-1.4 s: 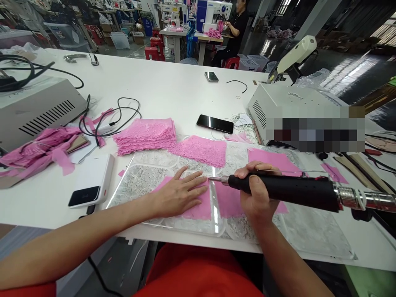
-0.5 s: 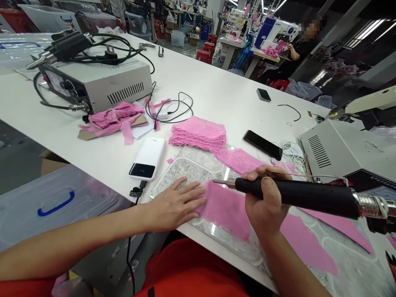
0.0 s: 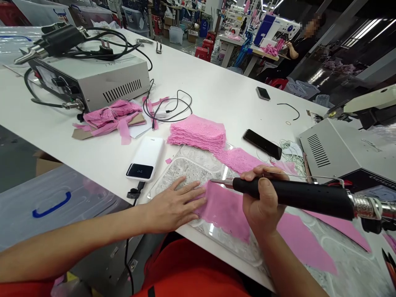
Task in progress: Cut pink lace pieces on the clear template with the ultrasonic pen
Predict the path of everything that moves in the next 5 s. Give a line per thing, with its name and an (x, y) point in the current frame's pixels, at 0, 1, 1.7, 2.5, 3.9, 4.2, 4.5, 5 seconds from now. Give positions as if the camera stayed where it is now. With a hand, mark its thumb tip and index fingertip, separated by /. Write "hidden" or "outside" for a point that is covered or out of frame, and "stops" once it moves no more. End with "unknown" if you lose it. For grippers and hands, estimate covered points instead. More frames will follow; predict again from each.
black ultrasonic cutting pen: (300, 195) (302, 202) (293, 202) (286, 201) (258, 207) (256, 207) (292, 199) (327, 209)
left hand: (198, 217)/(207, 200) (181, 226)/(193, 210) (175, 231)/(187, 214) (175, 231)/(186, 213) (173, 233)/(184, 214) (173, 233)/(183, 213) (173, 226)/(187, 211) (185, 217)/(200, 203)
right hand: (260, 178)/(266, 172) (259, 184)/(265, 182) (256, 186)/(264, 183) (245, 186)/(252, 185) (220, 194)/(227, 188) (218, 193)/(225, 190) (246, 184)/(253, 182) (277, 188)/(285, 187)

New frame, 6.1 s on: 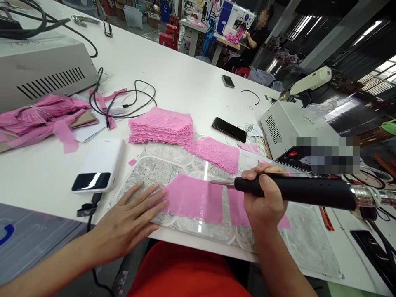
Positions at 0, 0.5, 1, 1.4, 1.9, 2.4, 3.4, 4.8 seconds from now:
black ultrasonic cutting pen: (300, 190) (294, 187) (318, 196) (329, 199) (333, 203) (331, 206) (335, 210) (332, 189)
left hand: (155, 220)/(170, 203) (154, 219)/(170, 202) (191, 238)/(203, 222) (222, 249)/(227, 229) (220, 248)/(227, 231) (221, 249)/(229, 231) (219, 254)/(228, 237) (245, 235)/(245, 218)
right hand: (260, 176)/(266, 174) (255, 174)/(262, 174) (277, 180)/(284, 179) (286, 182)/(291, 179) (289, 187)/(294, 184) (289, 193)/(291, 188) (292, 204)/(292, 199) (291, 176)/(296, 173)

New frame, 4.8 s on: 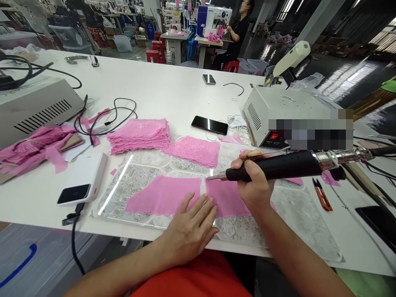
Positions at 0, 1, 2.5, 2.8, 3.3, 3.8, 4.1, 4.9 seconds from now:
black ultrasonic cutting pen: (282, 167) (285, 168) (279, 167) (294, 172) (288, 176) (294, 174) (291, 177) (359, 169)
left hand: (218, 227)/(219, 210) (224, 222)/(222, 196) (225, 222)/(224, 194) (220, 234)/(223, 212) (216, 241)/(221, 223) (218, 244)/(221, 224) (217, 241)/(220, 222) (213, 207)/(221, 196)
right hand: (246, 162)/(251, 158) (249, 161)/(253, 158) (244, 161)/(249, 161) (256, 167)/(259, 164) (252, 173)/(255, 170) (256, 174)/(258, 170) (255, 179)/(256, 173) (305, 161)/(310, 159)

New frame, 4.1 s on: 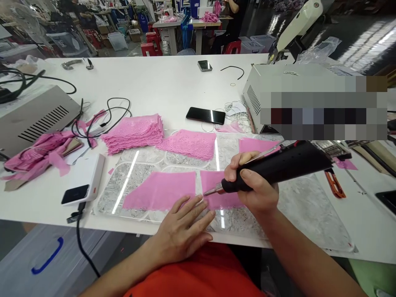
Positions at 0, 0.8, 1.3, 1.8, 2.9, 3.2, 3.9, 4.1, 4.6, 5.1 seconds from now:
black ultrasonic cutting pen: (282, 166) (384, 149) (306, 156) (296, 152) (333, 147) (370, 148) outside outside outside outside
left hand: (210, 234)/(214, 215) (204, 200)/(213, 189) (208, 194)/(210, 180) (207, 192)/(210, 181) stops
right hand: (243, 170)/(244, 164) (302, 146)/(309, 143) (262, 152)/(268, 148) (256, 152)/(262, 151) (287, 147)/(291, 148) (310, 146)/(316, 147) (324, 147)/(329, 148) (333, 158)/(338, 158) (326, 161)/(330, 159) (334, 159)/(339, 159)

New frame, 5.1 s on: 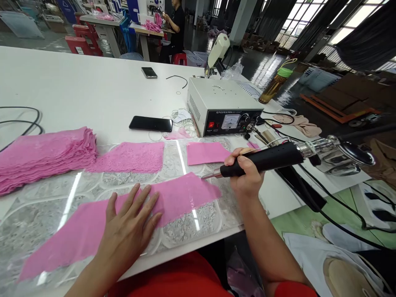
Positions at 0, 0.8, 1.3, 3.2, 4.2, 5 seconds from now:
black ultrasonic cutting pen: (269, 159) (282, 167) (301, 177) (250, 234) stops
pink fabric and lace panel: (74, 235) (74, 235) (74, 235) (74, 235) (100, 243) (19, 111)
pink fabric and lace panel: (181, 196) (181, 196) (181, 196) (102, 232) (98, 243) outside
left hand: (154, 212)/(159, 195) (153, 212)/(160, 195) (153, 212)/(161, 195) (64, 210)/(70, 202) (22, 293)/(43, 271) outside
right hand: (240, 158)/(243, 157) (248, 165)/(252, 164) (266, 173)/(269, 170) unknown

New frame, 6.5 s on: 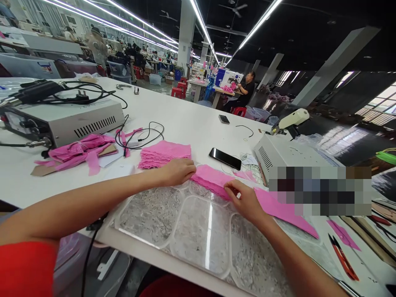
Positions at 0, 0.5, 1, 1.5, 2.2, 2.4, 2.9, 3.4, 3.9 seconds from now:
sheer pink lace piece: (212, 180) (191, 217) stops
sheer pink lace piece: hidden hidden (207, 179) (203, 176) (202, 178) (218, 180) (259, 202) (256, 239) (262, 241)
left hand: (192, 175)/(189, 179) (175, 187)/(172, 191) (191, 178)/(188, 177) (188, 173)/(185, 178) (195, 176)/(190, 178) (218, 181)/(207, 182) (235, 200)/(232, 200) (257, 206)/(256, 210) (265, 205)/(263, 198)
right hand: (225, 189)/(223, 192) (205, 200)/(202, 201) (213, 188)/(212, 190) (207, 185)/(208, 180) (204, 169)/(204, 172) (216, 163)/(215, 165) (290, 211)/(289, 216) (295, 239)/(295, 245) (289, 211)/(284, 213)

